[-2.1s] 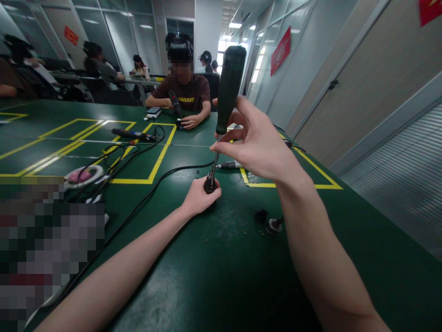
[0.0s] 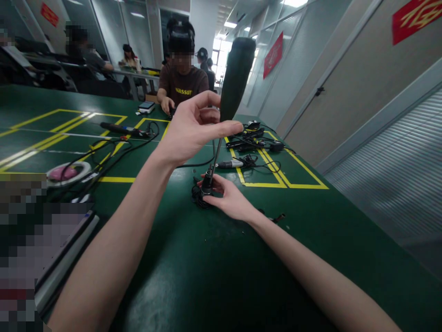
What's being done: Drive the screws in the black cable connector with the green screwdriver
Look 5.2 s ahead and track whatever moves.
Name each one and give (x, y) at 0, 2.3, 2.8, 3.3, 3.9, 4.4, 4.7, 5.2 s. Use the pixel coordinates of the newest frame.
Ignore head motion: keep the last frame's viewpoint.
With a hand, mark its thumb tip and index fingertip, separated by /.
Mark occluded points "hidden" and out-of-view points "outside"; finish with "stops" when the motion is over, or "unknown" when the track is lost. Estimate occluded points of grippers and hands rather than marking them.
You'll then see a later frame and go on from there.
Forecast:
green-handled screwdriver: (227, 111) (185, 120) (180, 121) (182, 121) (182, 121) (181, 122) (180, 122) (184, 121)
left hand: (230, 119)/(220, 104) (183, 101)/(174, 65) (194, 110)/(165, 72) (187, 103)/(165, 69) (182, 98)/(165, 67) (175, 97)/(164, 66) (184, 101)/(165, 74) (180, 99)/(163, 67)
right hand: (202, 199)/(197, 182) (201, 205)/(195, 191) (201, 204)/(199, 195) stops

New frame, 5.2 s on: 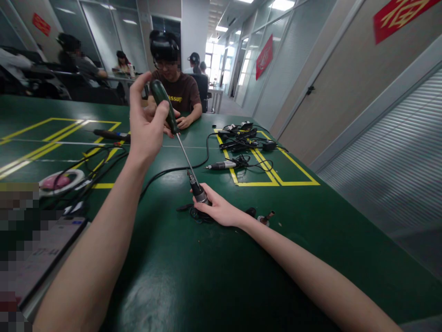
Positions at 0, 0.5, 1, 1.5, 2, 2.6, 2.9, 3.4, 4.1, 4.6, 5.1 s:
green-handled screwdriver: (173, 126) (170, 127) (169, 127) (174, 125) (175, 123) (199, 122) (209, 122) (210, 119) (214, 118) (220, 124) (220, 125)
left hand: (167, 106)/(150, 77) (164, 99)/(152, 76) (179, 103)/(155, 75) (175, 97)/(154, 72) (169, 96)/(157, 69) (209, 111)/(190, 54) (222, 117)/(199, 56) (224, 125)/(213, 94) (238, 133)/(213, 107) (187, 108)/(205, 135) (215, 205)/(207, 193)
right hand: (193, 206)/(192, 196) (193, 206)/(192, 195) (193, 206)/(191, 195) (193, 206)/(191, 195) (193, 206)/(191, 195) (191, 201)/(197, 189) (191, 202)/(197, 188) (225, 164)/(224, 153) (205, 146)/(212, 137) (210, 146)/(207, 131) (210, 146)/(207, 128)

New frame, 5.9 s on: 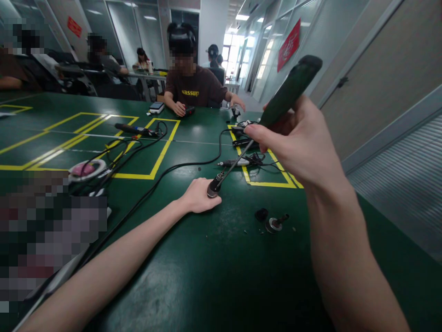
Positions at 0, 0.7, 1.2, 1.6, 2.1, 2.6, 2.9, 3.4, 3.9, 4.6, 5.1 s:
green-handled screwdriver: (267, 119) (266, 123) (267, 130) (268, 130) (262, 132) stops
right hand: (237, 131)/(255, 109) (251, 133)/(292, 45) (285, 98)/(297, 55) (295, 92)/(306, 50) (289, 92)/(302, 42) (287, 108)/(317, 45) (290, 110)/(313, 50) (277, 116)/(321, 42) (288, 115)/(334, 33) (282, 114)/(313, 44) (278, 117)/(312, 47)

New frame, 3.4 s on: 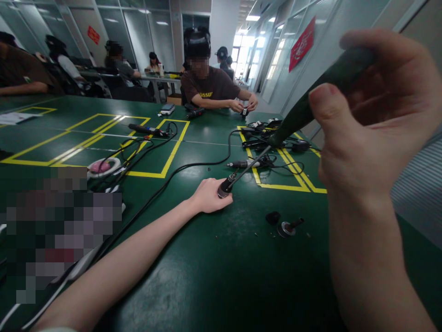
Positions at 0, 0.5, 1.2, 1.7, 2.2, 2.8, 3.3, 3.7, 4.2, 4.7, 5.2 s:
right hand: (302, 114)/(358, 35) (316, 112)/(376, 24) (310, 111)/(348, 38) (304, 115)/(348, 40) (317, 110)/(352, 39) (316, 112)/(351, 39) (317, 104)/(354, 33) (305, 117)/(379, 17) (312, 108)/(369, 29) (302, 107)/(380, 25) (305, 122)/(387, 22)

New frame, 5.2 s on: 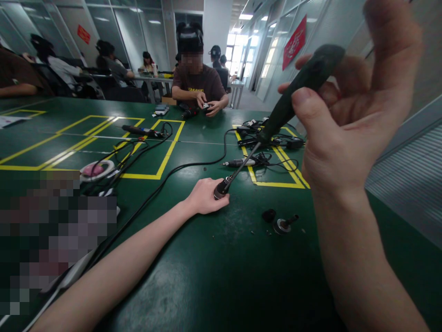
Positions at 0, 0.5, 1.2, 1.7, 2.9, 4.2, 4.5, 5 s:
right hand: (291, 121)/(364, 20) (297, 116)/(346, 29) (275, 129)/(335, 38) (289, 115)/(335, 37) (284, 108)/(332, 31) (306, 101)/(329, 35) (289, 109)/(342, 27) (293, 108)/(347, 30)

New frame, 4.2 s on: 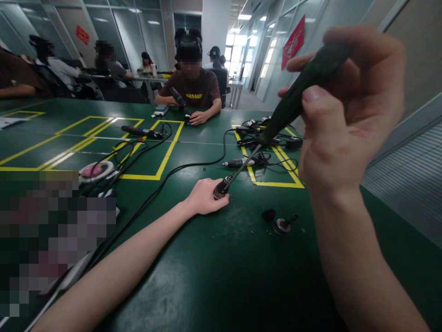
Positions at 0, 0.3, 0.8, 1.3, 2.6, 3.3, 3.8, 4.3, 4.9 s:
green-handled screwdriver: (271, 128) (272, 128) (273, 129) (269, 128) (266, 124) (265, 126) (259, 129) (271, 131) (265, 127)
right hand: (304, 102)/(327, 36) (288, 109)/(339, 28) (292, 109)/(345, 31) (267, 118)/(322, 31) (241, 132)/(287, 31) (244, 141)/(285, 26) (231, 147)/(242, 145) (228, 150)/(242, 140) (234, 155)/(243, 135)

